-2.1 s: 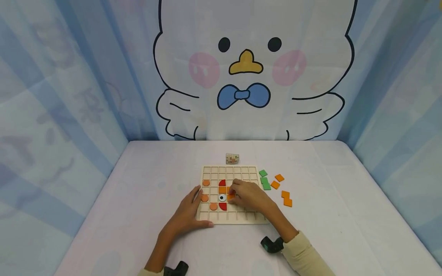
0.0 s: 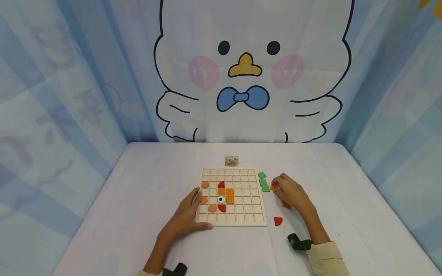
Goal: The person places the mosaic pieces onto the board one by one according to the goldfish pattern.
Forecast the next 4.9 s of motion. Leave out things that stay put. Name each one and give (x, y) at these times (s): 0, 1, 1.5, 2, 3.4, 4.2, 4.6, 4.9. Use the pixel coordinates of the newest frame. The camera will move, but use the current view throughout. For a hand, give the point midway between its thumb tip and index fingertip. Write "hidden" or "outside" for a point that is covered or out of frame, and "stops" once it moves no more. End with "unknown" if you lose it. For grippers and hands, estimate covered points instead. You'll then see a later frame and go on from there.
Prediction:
orange square tile: (274, 186) (271, 187) (258, 193) (241, 202) (230, 208) stops
right hand: (273, 187) (271, 188) (258, 194) (241, 203) (229, 208) (241, 199) (258, 190) (272, 184)

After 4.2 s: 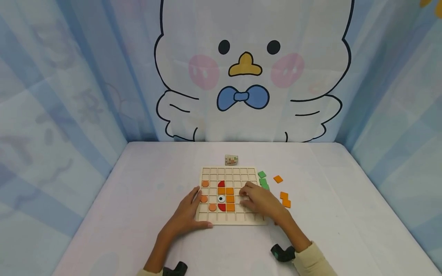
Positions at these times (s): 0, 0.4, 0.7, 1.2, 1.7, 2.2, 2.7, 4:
orange square tile: (278, 179) (278, 179) (277, 179) (276, 180) (275, 179) (274, 180) (264, 183) (238, 190)
right hand: (241, 198) (258, 189) (272, 184) (278, 181) (274, 180) (275, 180) (263, 183) (238, 191)

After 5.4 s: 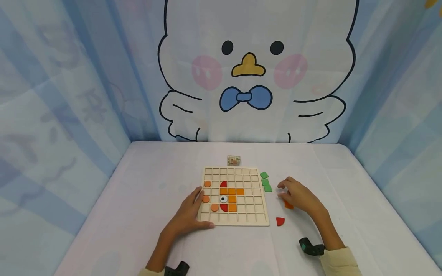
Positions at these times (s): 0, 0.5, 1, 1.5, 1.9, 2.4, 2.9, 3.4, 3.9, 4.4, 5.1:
orange square tile: hidden (286, 196) (284, 196) (281, 196) (274, 195) (257, 198) (242, 200) stops
right hand: (278, 192) (285, 200) (286, 199) (283, 197) (275, 196) (259, 199) (244, 200) (242, 199) (242, 199) (258, 196) (287, 203)

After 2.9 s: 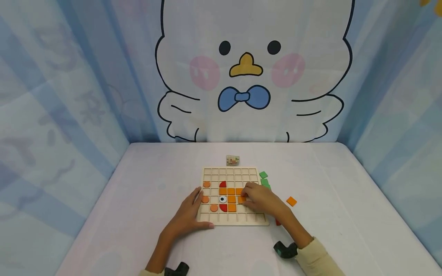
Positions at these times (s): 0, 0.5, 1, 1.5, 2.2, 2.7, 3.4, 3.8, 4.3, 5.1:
orange square tile: (291, 201) (291, 201) (291, 201) (292, 201) (292, 201) (293, 201) (288, 200) (275, 199) (255, 203) (241, 208)
right hand: (243, 199) (241, 199) (241, 199) (257, 195) (287, 202) (293, 203) (288, 201) (276, 200) (255, 204) (240, 208)

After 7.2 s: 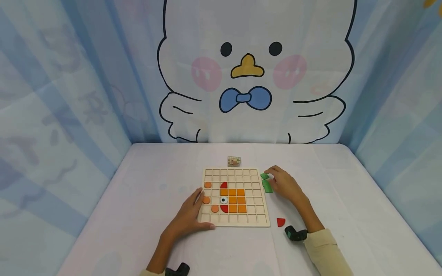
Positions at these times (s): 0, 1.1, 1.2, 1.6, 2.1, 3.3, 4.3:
green square tile: (264, 176) (265, 177) (265, 177) (259, 177) (249, 178) stops
right hand: (267, 176) (266, 177) (266, 177) (260, 177) (249, 178) (249, 177) (265, 183)

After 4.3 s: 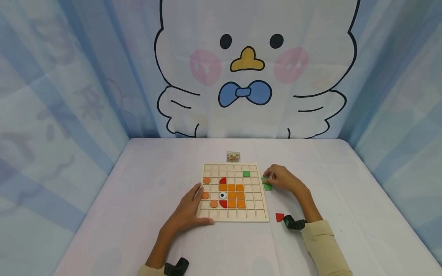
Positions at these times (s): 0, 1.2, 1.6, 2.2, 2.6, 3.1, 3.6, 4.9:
green square tile: (265, 180) (265, 178) (261, 178) (249, 180) stops
right hand: (265, 179) (266, 179) (262, 178) (250, 181) (248, 181) (247, 181) (248, 180) (262, 186)

